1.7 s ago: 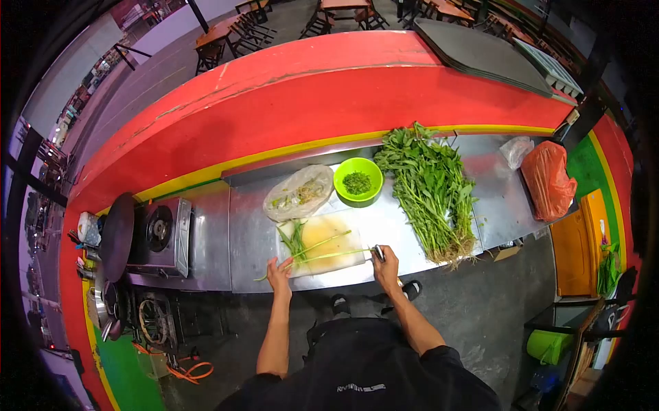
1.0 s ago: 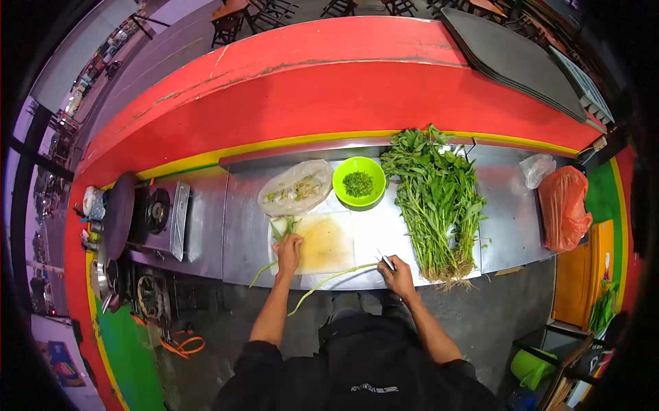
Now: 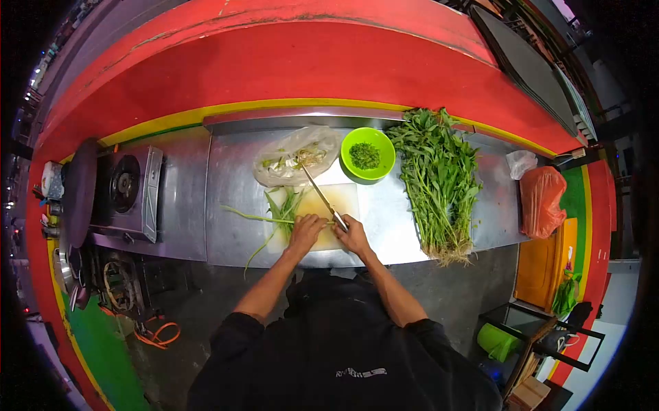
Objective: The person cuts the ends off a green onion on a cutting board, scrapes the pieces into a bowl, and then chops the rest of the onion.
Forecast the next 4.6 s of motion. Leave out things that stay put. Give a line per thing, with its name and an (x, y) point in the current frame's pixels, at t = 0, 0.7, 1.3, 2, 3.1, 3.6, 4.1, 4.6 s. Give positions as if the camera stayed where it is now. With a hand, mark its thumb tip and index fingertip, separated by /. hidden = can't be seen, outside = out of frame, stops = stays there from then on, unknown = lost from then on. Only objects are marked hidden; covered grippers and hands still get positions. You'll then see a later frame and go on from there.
kitchen knife: (324, 199) (347, 235) (350, 235) (346, 234) (344, 226) (345, 222) (344, 226) (340, 219)
left hand: (325, 225)/(327, 218) (317, 218)/(322, 208) (319, 213)/(332, 205) stops
right hand: (332, 225)/(336, 220) (358, 263)/(358, 247) (360, 262)/(360, 246) (358, 261)/(358, 246) (352, 256)/(355, 237) (354, 253)/(355, 235) (354, 254)/(354, 238) (349, 249)/(351, 229)

